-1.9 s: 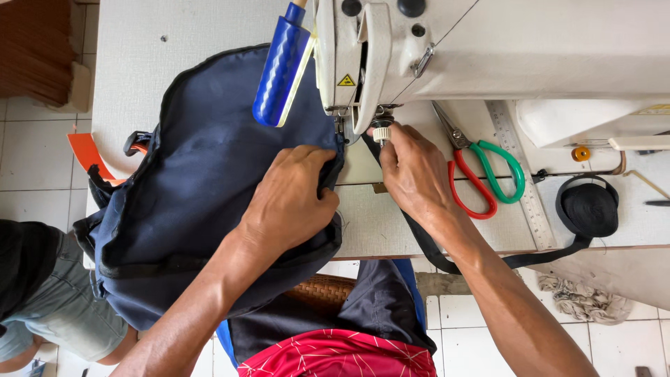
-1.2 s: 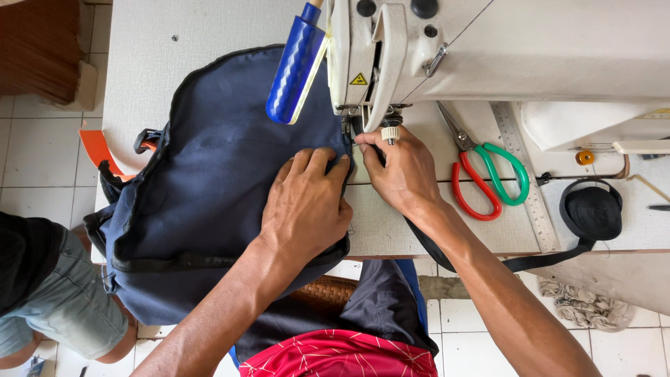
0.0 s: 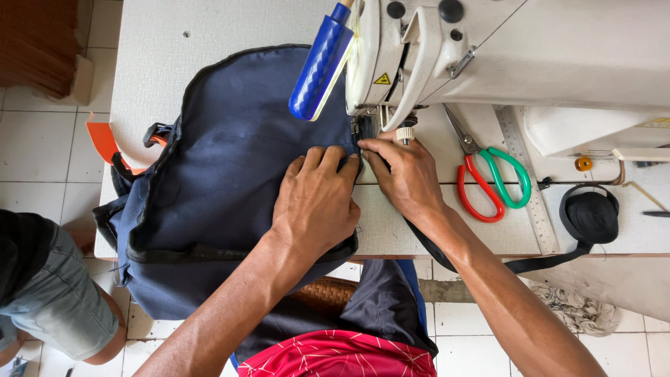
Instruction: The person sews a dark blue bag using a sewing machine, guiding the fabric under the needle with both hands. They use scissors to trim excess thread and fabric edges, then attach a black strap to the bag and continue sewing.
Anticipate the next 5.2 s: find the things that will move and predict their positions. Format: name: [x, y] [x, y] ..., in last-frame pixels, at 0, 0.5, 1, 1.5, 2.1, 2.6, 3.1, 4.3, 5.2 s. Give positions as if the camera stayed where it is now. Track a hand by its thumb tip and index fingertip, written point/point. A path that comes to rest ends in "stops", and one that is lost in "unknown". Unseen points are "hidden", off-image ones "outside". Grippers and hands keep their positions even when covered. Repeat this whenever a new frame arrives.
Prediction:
black strap: [435, 251] [501, 268] [508, 266] [512, 266] [508, 264] [510, 264] [517, 261] [445, 250] [448, 257]
left hand: [346, 203]/[353, 162] [349, 206]/[350, 165] [350, 206]/[352, 164] [351, 205]/[353, 161] [350, 204]/[353, 162] [350, 200]/[353, 157] [351, 194]/[352, 151] [334, 203]/[337, 171] [346, 203]/[350, 174]
right hand: [364, 151]/[358, 144] [357, 151]/[357, 143] [357, 153]/[356, 149] [378, 172]/[357, 155] [378, 171]/[357, 154] [378, 167]/[357, 149] [377, 159]/[357, 142] [412, 145]/[403, 142] [400, 167]/[385, 154]

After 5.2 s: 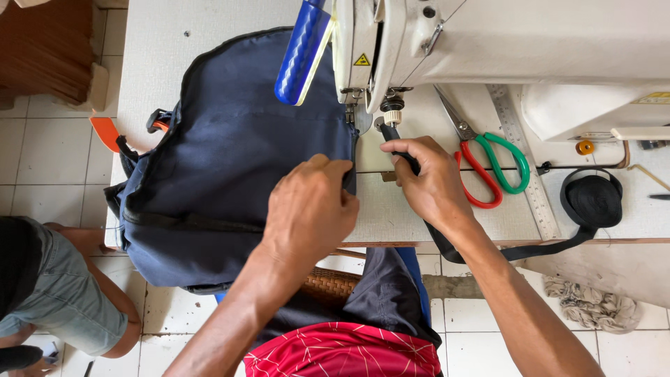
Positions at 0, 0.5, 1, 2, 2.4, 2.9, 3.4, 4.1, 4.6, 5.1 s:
black strap: [448, 249] [506, 257] [495, 259] [428, 239] [430, 240] [430, 242] [429, 240] [427, 244] [430, 245] [503, 248]
left hand: [344, 196]/[348, 168] [351, 217]/[357, 193] [353, 216]/[359, 203] [353, 219]/[361, 193] [355, 218]/[363, 194] [356, 218]/[362, 196] [355, 215]/[362, 197] [356, 215]/[358, 208] stops
right hand: [399, 160]/[383, 148] [392, 161]/[380, 147] [358, 163]/[358, 151] [362, 151]/[356, 133] [362, 149]/[351, 135] [359, 150]/[348, 133] [360, 147]/[349, 130] [358, 148]/[358, 135] [368, 149]/[359, 138] [369, 159]/[355, 152]

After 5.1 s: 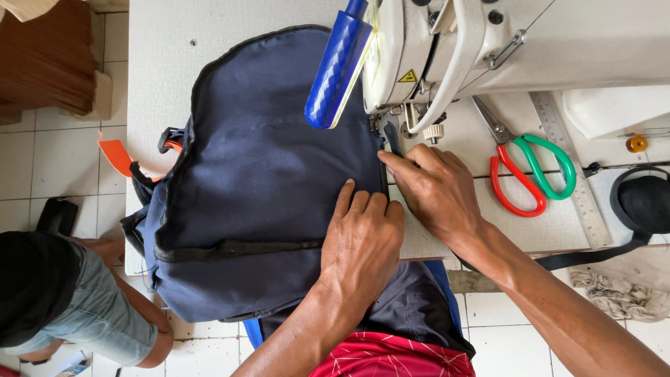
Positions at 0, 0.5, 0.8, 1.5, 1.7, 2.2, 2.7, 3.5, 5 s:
dark blue bag: [262, 176] [263, 174] [259, 172] [260, 171] [258, 169] [246, 168] [257, 169] [256, 174] [253, 167]
black strap: [555, 262] [549, 258] [551, 259] [550, 258] [550, 259] [460, 245] [549, 265] stops
left hand: [388, 226]/[388, 222] [390, 223]/[390, 219] [386, 219]/[388, 217] [387, 216]/[388, 209] [384, 214]/[386, 208] [344, 178]/[354, 157] [379, 209]/[384, 184] [377, 212]/[383, 190] [381, 206]/[383, 177]
right hand: [396, 166]/[380, 159] [397, 166]/[382, 156] [397, 166]/[381, 153] [397, 166]/[381, 154] [398, 166]/[384, 155] [432, 159]/[419, 145] [426, 177]/[416, 157] [401, 173]/[379, 156] [402, 167]/[380, 149]

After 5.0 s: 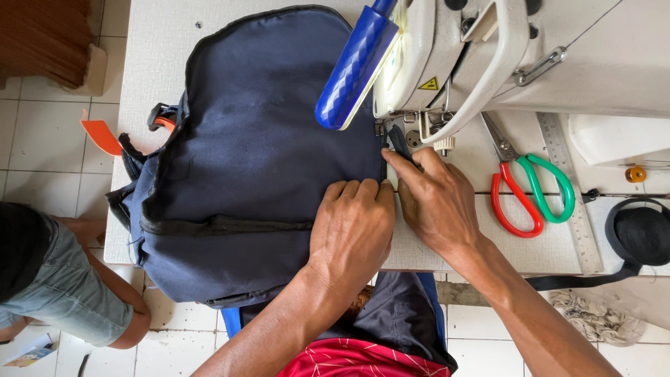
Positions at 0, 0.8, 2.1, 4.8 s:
black strap: [546, 283] [475, 259] [562, 282] [487, 276]
left hand: [380, 212]/[385, 183] [379, 212]/[384, 186] [383, 218]/[387, 187] [376, 184]/[377, 181]
right hand: [406, 175]/[385, 154] [398, 143]/[383, 133] [394, 166]/[390, 154] unknown

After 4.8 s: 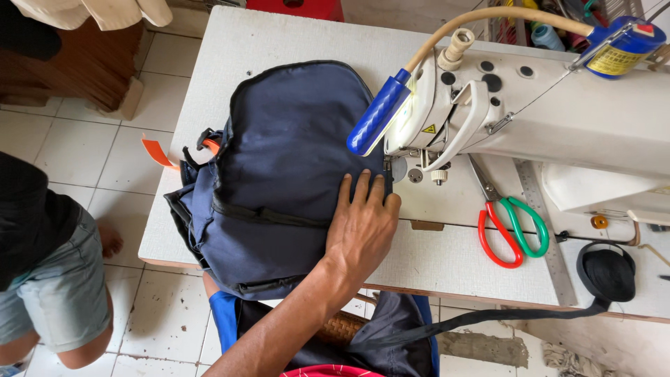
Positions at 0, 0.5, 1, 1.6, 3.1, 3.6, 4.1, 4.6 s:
dark blue bag: [283, 180] [282, 175] [211, 215] [210, 223] [212, 223] [212, 220] [211, 222] [197, 214]
scissors with red and green handles: [500, 209] [500, 209] [500, 209] [494, 213] [368, 250] [366, 272] [357, 267] [470, 224]
left hand: [384, 212]/[385, 209] [381, 215]/[381, 212] [316, 262]/[313, 271] [315, 264]/[313, 267] [316, 262]/[316, 266] [319, 263]/[321, 254] [318, 263]/[320, 255] [205, 229]/[215, 222]

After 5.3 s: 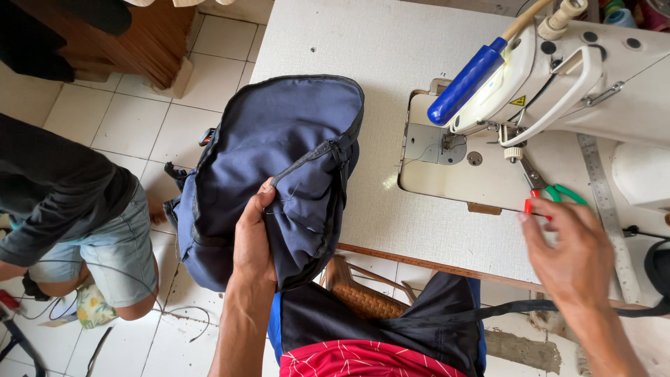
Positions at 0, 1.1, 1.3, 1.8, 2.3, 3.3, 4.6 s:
dark blue bag: [270, 176] [270, 176] [271, 174] [271, 178] [271, 177] [273, 176] [312, 193]
black strap: [515, 307] [515, 307] [515, 307] [515, 307] [515, 307] [522, 319] [520, 288]
left hand: [273, 192]/[283, 183] [276, 192]/[281, 188] [278, 192]/[283, 188] [280, 195]/[286, 192] [285, 196]/[287, 193] [288, 196]/[292, 197] [419, 217]/[423, 203]
right hand: [519, 219]/[530, 201] [361, 135]/[350, 123] [364, 136]/[360, 130] [389, 184]/[382, 167] [408, 350]/[407, 330] [433, 334]/[428, 327] [455, 211]/[453, 207]

